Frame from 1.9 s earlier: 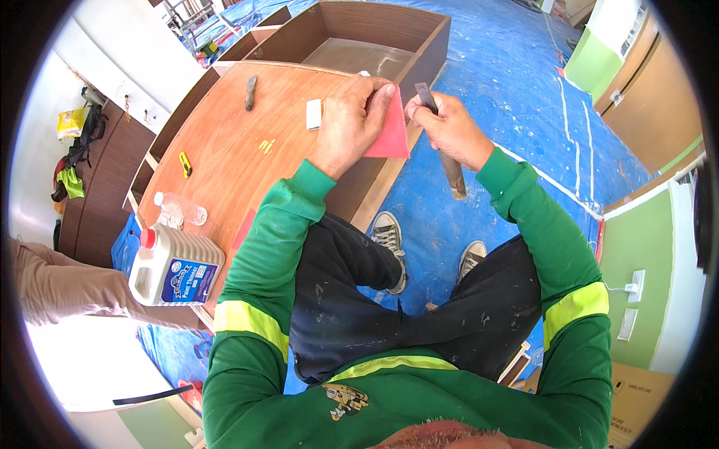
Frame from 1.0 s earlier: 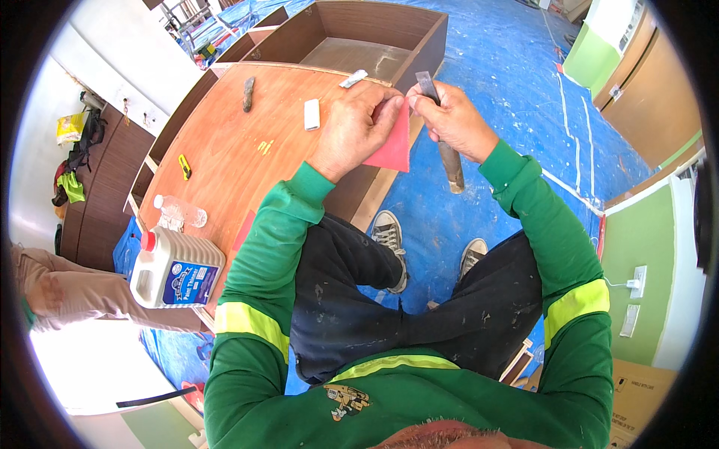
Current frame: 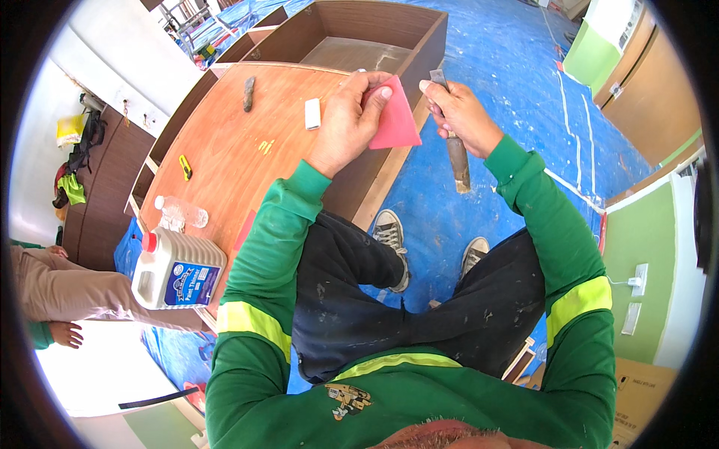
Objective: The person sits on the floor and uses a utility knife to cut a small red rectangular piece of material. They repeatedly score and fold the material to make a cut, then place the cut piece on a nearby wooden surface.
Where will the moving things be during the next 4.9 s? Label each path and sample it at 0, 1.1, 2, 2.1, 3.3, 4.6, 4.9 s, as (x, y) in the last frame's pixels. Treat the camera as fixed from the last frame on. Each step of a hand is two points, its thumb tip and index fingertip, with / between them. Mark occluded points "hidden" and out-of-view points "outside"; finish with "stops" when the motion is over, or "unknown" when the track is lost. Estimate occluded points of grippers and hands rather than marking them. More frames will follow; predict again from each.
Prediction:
red rectangular plastic piece: (395, 119) (378, 100) (405, 97) (406, 94) (383, 96) (390, 98) (403, 101)
flat metal blade with wrapped handle: (452, 132) (450, 137) (455, 127) (456, 125) (420, 112) (420, 113) (426, 116)
left hand: (388, 90)/(387, 82) (358, 79)/(354, 67) (395, 125)/(397, 116) (397, 126)/(400, 116) (379, 88)/(374, 78) (386, 92)/(379, 75) (396, 98)/(392, 80)
right hand: (424, 84)/(433, 106) (416, 107)/(415, 112) (433, 84)/(435, 85) (433, 83)/(435, 83) (411, 116)/(411, 111) (414, 119)/(415, 110) (416, 119)/(413, 110)

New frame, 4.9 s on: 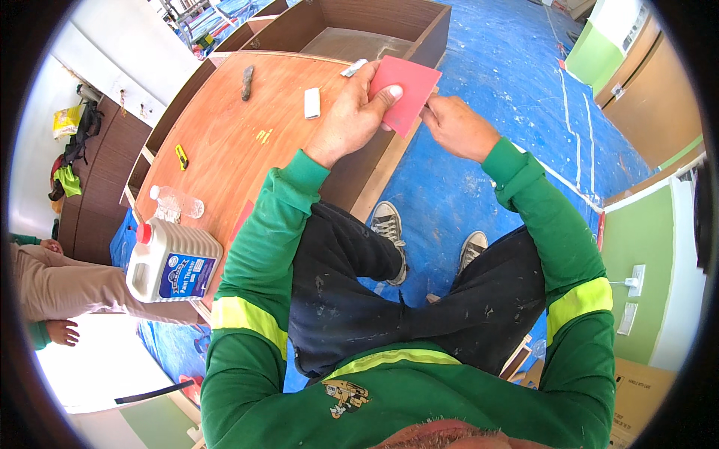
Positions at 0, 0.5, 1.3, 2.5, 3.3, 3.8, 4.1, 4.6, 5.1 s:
red rectangular plastic piece: (406, 92) (394, 89) (396, 96) (397, 98) (395, 97) (392, 97) (395, 99) (387, 88) (384, 87)
flat metal blade with wrapped handle: (428, 108) (430, 97) (435, 99) (435, 103) (432, 102) (434, 100) (433, 101) (412, 127) (410, 128)
left hand: (399, 88)/(395, 71) (388, 82)/(382, 64) (392, 89)/(386, 70) (392, 91)/(388, 73) (392, 90)/(389, 72) (388, 90)/(380, 71) (391, 91)/(385, 71) (382, 81)/(375, 64) (378, 79)/(371, 61)
right hand: (419, 110)/(415, 101) (422, 102)/(422, 96) (429, 104)/(428, 99) (431, 107)/(425, 95) (427, 108)/(424, 99) (426, 103)/(428, 103) (425, 105)/(429, 105) (406, 133)/(408, 129) (405, 135)/(408, 131)

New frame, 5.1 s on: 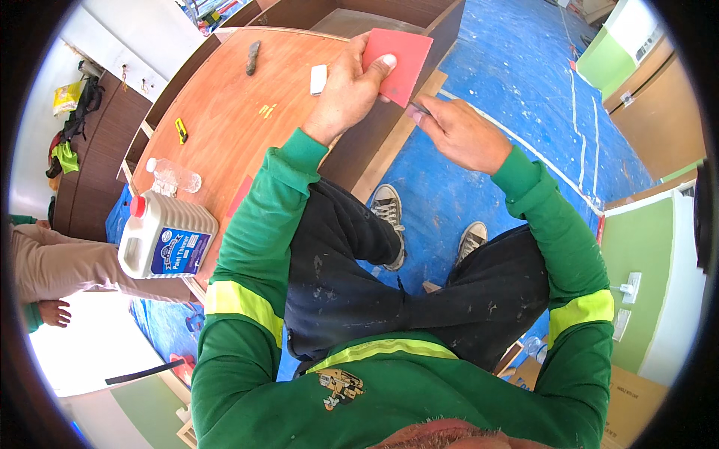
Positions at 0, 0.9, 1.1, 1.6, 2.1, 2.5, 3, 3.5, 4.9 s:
red rectangular plastic piece: (397, 65) (399, 66) (399, 66) (412, 72) (399, 66) (398, 66) (401, 74) (402, 84) (374, 143)
flat metal blade with wrapped handle: (421, 109) (423, 109) (423, 109) (421, 116) (421, 111) (430, 105) (473, 111) (472, 111) (488, 127)
left hand: (392, 56)/(385, 39) (396, 58)/(388, 40) (396, 58)/(389, 43) (406, 63)/(399, 46) (394, 57)/(387, 38) (396, 59)/(389, 40) (398, 68)/(390, 43) (398, 82)/(395, 59) (397, 145)/(392, 140)
right hand: (415, 115)/(418, 112) (418, 114)/(421, 111) (417, 115)/(421, 112) (418, 120)/(424, 118) (417, 119)/(423, 117) (426, 109)/(429, 109) (444, 66)/(439, 66) (443, 72)/(445, 75) (492, 139)/(497, 147)

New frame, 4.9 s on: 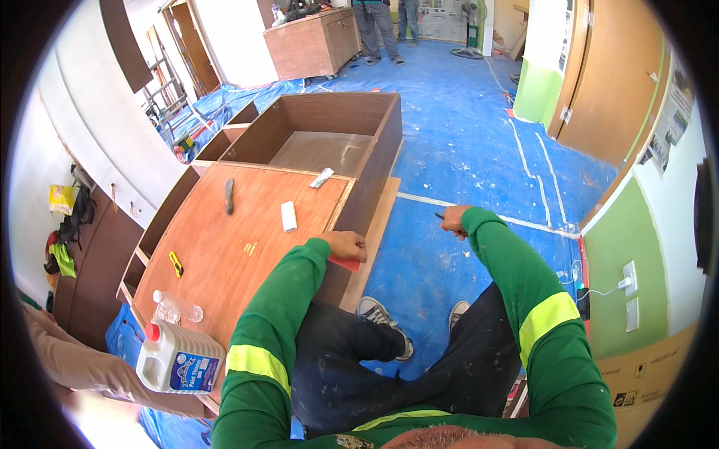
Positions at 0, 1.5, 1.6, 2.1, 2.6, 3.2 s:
flat metal blade with wrapped handle: (442, 218) (458, 222) (453, 222) hidden hidden hidden

